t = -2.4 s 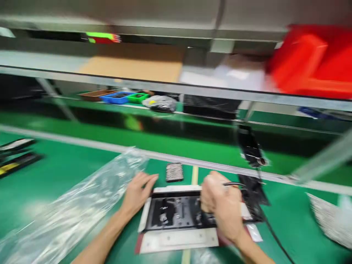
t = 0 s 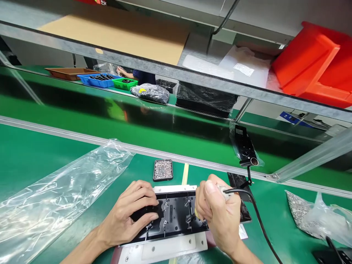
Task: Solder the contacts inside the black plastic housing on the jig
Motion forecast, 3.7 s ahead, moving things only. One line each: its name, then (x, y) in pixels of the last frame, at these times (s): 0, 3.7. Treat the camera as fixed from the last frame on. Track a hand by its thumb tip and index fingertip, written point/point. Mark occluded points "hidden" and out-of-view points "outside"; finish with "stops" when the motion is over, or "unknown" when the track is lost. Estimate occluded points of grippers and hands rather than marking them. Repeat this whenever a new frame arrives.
corded soldering iron with yellow handle: (212, 201) (217, 206)
right hand: (205, 179)/(211, 203) (201, 186)/(208, 209)

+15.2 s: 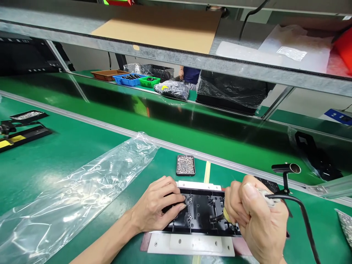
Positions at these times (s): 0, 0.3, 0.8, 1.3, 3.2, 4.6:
left hand: (182, 203)/(186, 202) (181, 203)/(185, 202) (181, 204)/(186, 202) (180, 200)/(185, 200) (286, 212)/(277, 202) (284, 212)/(276, 203)

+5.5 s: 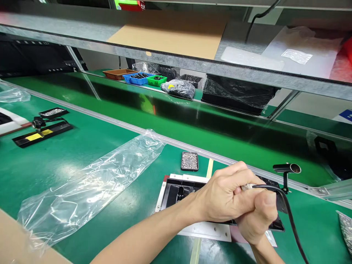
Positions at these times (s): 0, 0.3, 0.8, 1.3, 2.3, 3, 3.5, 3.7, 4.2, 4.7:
corded soldering iron with yellow handle: (239, 199) (240, 199) (239, 198) (240, 199) (235, 199) (231, 197) stops
left hand: (267, 196)/(267, 192) (267, 197)/(267, 193) (267, 196)/(266, 192) (269, 197)/(267, 194) (184, 188)/(187, 189) (186, 195)/(188, 196) stops
right hand: (266, 190)/(234, 203) (266, 189)/(233, 203) (265, 189)/(232, 203) (267, 190)/(234, 205) (246, 176)/(246, 203) (245, 174)/(246, 203) (243, 175)/(245, 204) stops

